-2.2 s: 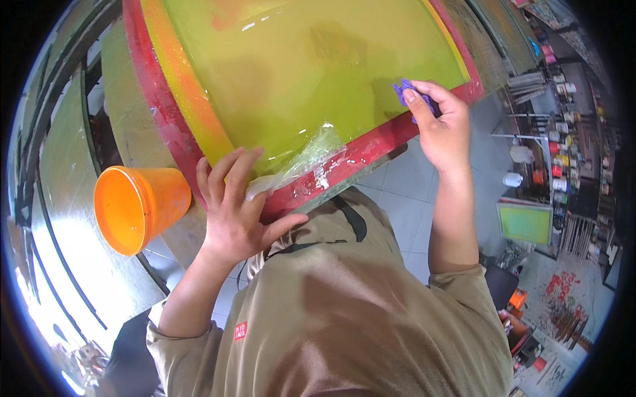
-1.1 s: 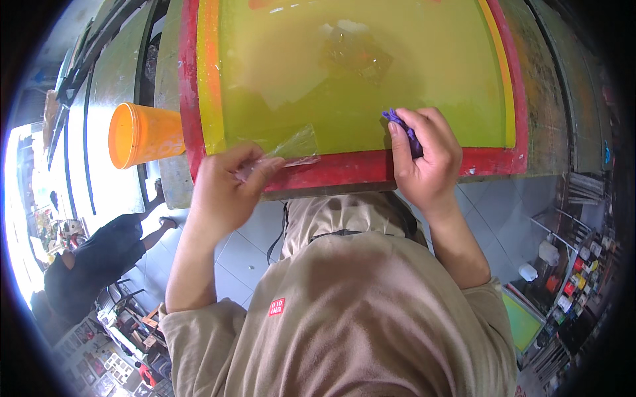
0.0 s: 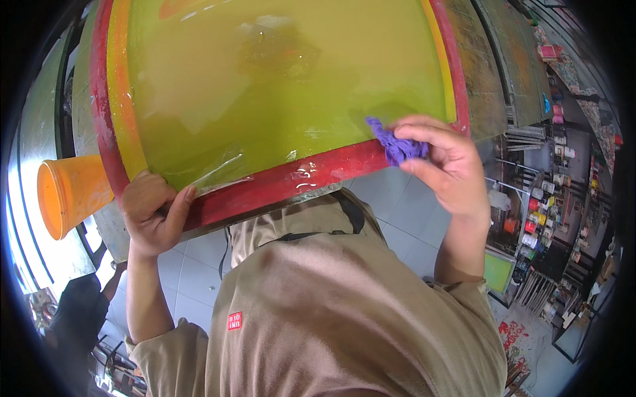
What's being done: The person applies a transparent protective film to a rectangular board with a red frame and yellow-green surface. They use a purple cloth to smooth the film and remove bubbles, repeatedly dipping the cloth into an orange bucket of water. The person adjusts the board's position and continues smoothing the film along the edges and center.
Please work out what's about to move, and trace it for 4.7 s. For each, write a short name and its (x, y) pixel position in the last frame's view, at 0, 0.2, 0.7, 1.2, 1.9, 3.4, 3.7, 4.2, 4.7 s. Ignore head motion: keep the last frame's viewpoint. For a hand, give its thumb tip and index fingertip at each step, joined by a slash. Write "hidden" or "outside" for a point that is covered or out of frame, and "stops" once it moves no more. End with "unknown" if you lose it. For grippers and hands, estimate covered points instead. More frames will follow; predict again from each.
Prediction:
purple cloth: (399, 145) (387, 110) (451, 106) (411, 112) (389, 115) (365, 91) (422, 87) (377, 141) (357, 125)
transparent film strip: (219, 174) (218, 173) (217, 172) (213, 171) (217, 166) (196, 168) (201, 173) (213, 171) (218, 171)
left hand: (189, 187)/(174, 208) (188, 186)/(172, 208) (183, 186)/(170, 206) (179, 185)/(165, 206) (183, 183)/(170, 204) (165, 182)/(156, 200) (168, 183)/(157, 203) (180, 182)/(169, 201) (188, 182)/(177, 199)
right hand: (406, 158)/(397, 122) (407, 127)/(406, 100) (450, 120)/(457, 110) (422, 130)/(429, 117) (389, 136)/(388, 128) (369, 127)/(369, 116) (420, 113)/(422, 102) (404, 132)/(428, 97) (363, 140)/(348, 121)

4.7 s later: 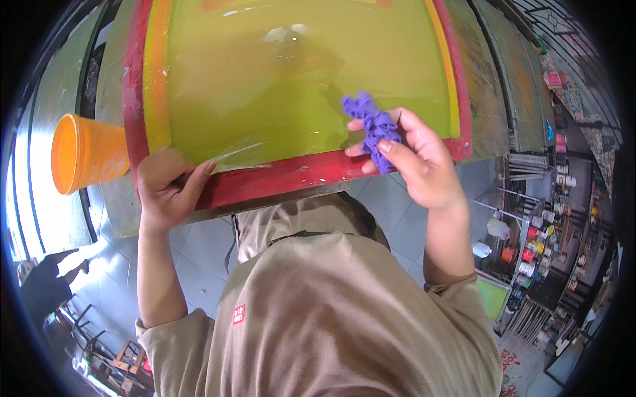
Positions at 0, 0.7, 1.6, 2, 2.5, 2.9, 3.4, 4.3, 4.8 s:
purple cloth: (374, 127) (310, 132) (365, 116) (385, 111) (311, 145) (294, 144) (287, 135) (317, 122) (304, 150)
transparent film strip: (238, 156) (245, 155) stops
left hand: (208, 163)/(193, 178) (223, 160)/(208, 175) (227, 159)/(210, 172) (227, 156)/(211, 172) (220, 162)/(203, 178) (218, 161)/(202, 177) (216, 161)/(199, 177) stops
right hand: (378, 142)/(365, 123) (297, 137)/(275, 119) (264, 113)/(290, 122) (384, 127)/(370, 101) (315, 165)/(294, 156) (297, 154)/(273, 148) (298, 149)/(284, 135) (308, 138)/(301, 120) (311, 167)/(299, 154)

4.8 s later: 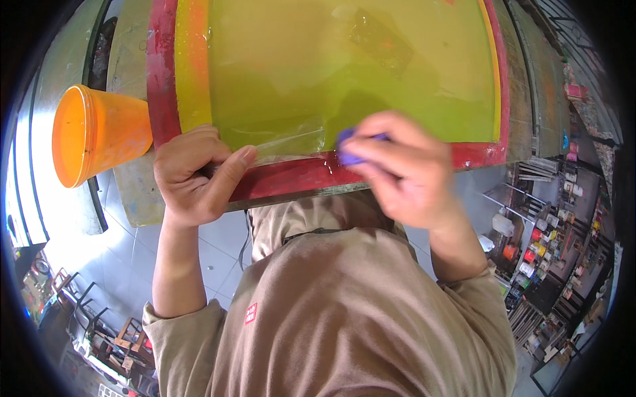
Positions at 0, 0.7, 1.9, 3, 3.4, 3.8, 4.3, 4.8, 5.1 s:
purple cloth: (352, 145) (348, 132) (315, 133) (383, 108) (377, 102) (394, 119) (323, 116) (303, 127) (303, 128)
transparent film strip: (288, 142) (284, 144) (265, 146) (282, 146) (264, 141) (264, 141) (270, 143) (274, 142) (277, 142)
left hand: (247, 150)/(225, 171) (240, 150)/(221, 171) (225, 150)/(208, 171) (255, 154)/(240, 167) (249, 146)/(208, 171) (247, 146)/(209, 174) (257, 146)/(219, 172) unknown
right hand: (357, 163)/(349, 150) (363, 149)/(345, 131) (328, 161)/(313, 152) (391, 119)/(391, 105) (386, 115)/(384, 101) (395, 133)/(397, 117) (335, 140)/(329, 135) (318, 134)/(313, 127) (319, 136)/(311, 133)

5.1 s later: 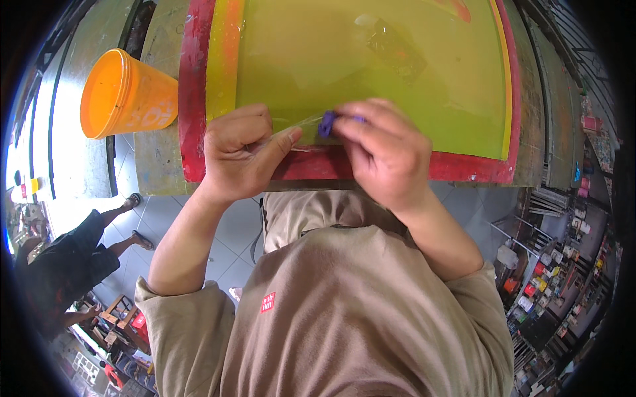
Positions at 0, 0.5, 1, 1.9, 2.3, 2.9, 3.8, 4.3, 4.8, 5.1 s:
purple cloth: (331, 124) (350, 101) (335, 100) (325, 111) (336, 100) (324, 127) (371, 133) stops
red-framed yellow-green screen board: (363, 60) (363, 60) (363, 60) (363, 60) (363, 60) (363, 60) (363, 60) (386, 0) (415, 3) (469, 67)
transparent film strip: (305, 132) (310, 133) (309, 132) (301, 131) (299, 132) (293, 127) (287, 121) stops
left hand: (294, 134)/(252, 155) (296, 133)/(256, 155) (293, 134)/(250, 157) (284, 132)/(243, 159) (281, 130)/(238, 159) (274, 123)/(235, 153) (268, 126)/(248, 107) (238, 66)/(182, 66) (235, 68)/(183, 63) (339, 172)/(250, 121)
right hand: (345, 133)/(339, 128) (364, 125)/(359, 118) (347, 114)/(348, 104) (346, 122)/(345, 116) (346, 123)/(346, 114) (340, 146)/(338, 140) (508, 75)/(523, 73) (491, 63)/(487, 75) (515, 78)/(506, 85) (542, 160)/(533, 159)

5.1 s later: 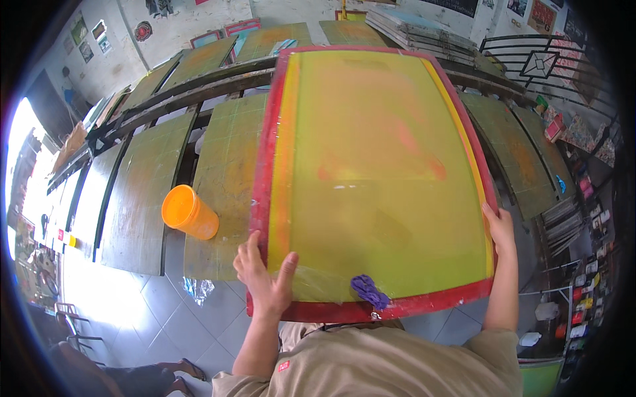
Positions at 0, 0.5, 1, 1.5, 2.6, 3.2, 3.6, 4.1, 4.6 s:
purple cloth: (370, 292) (370, 292) (370, 292) (370, 292) (455, 262) (407, 283) (403, 278) (427, 267) (363, 241)
red-framed yellow-green screen board: (373, 179) (400, 216) (413, 197) (410, 193) (403, 233) stops
transparent film strip: (318, 284) (318, 284) (318, 284) (318, 284) (373, 290) (375, 286) (374, 286) (364, 286) (355, 288)
left hand: (296, 255)/(255, 234) (333, 284)/(294, 264) (341, 261)/(307, 251) (333, 255)/(309, 246) (367, 293)/(363, 296) (375, 292)/(373, 293) (375, 292)/(372, 293) (366, 303)/(352, 285) (204, 218)/(166, 220)
right hand: (484, 205)/(482, 210) (492, 228)/(491, 234) (482, 198)/(488, 204) (479, 192)/(488, 193) (460, 265)/(463, 257) (405, 285)/(408, 276) (399, 280)/(401, 273) (428, 265)/(427, 252) (386, 225)/(376, 216)

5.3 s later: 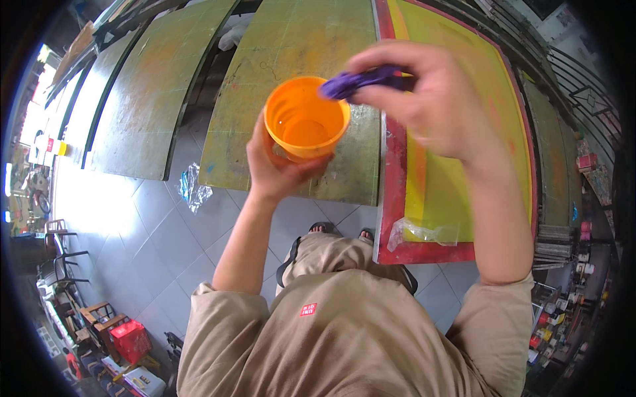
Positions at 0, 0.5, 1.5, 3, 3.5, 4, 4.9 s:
purple cloth: (360, 82) (319, 125) (453, 238) (446, 237) (447, 257) (458, 234) (451, 236)
orange plastic bucket: (306, 119) (312, 133) (330, 142) stops
transparent film strip: (422, 234) (422, 234) (438, 233) (445, 234) stops
left hand: (330, 151)/(288, 97) (345, 163)/(301, 104) (430, 234)/(418, 236) (432, 238)/(427, 240) stops
right hand: (364, 90)/(349, 76) (329, 124)/(321, 117) (466, 244)/(469, 233) (458, 242)/(461, 236) (457, 253)/(457, 245) (460, 240)/(461, 232) (459, 237)/(460, 232)

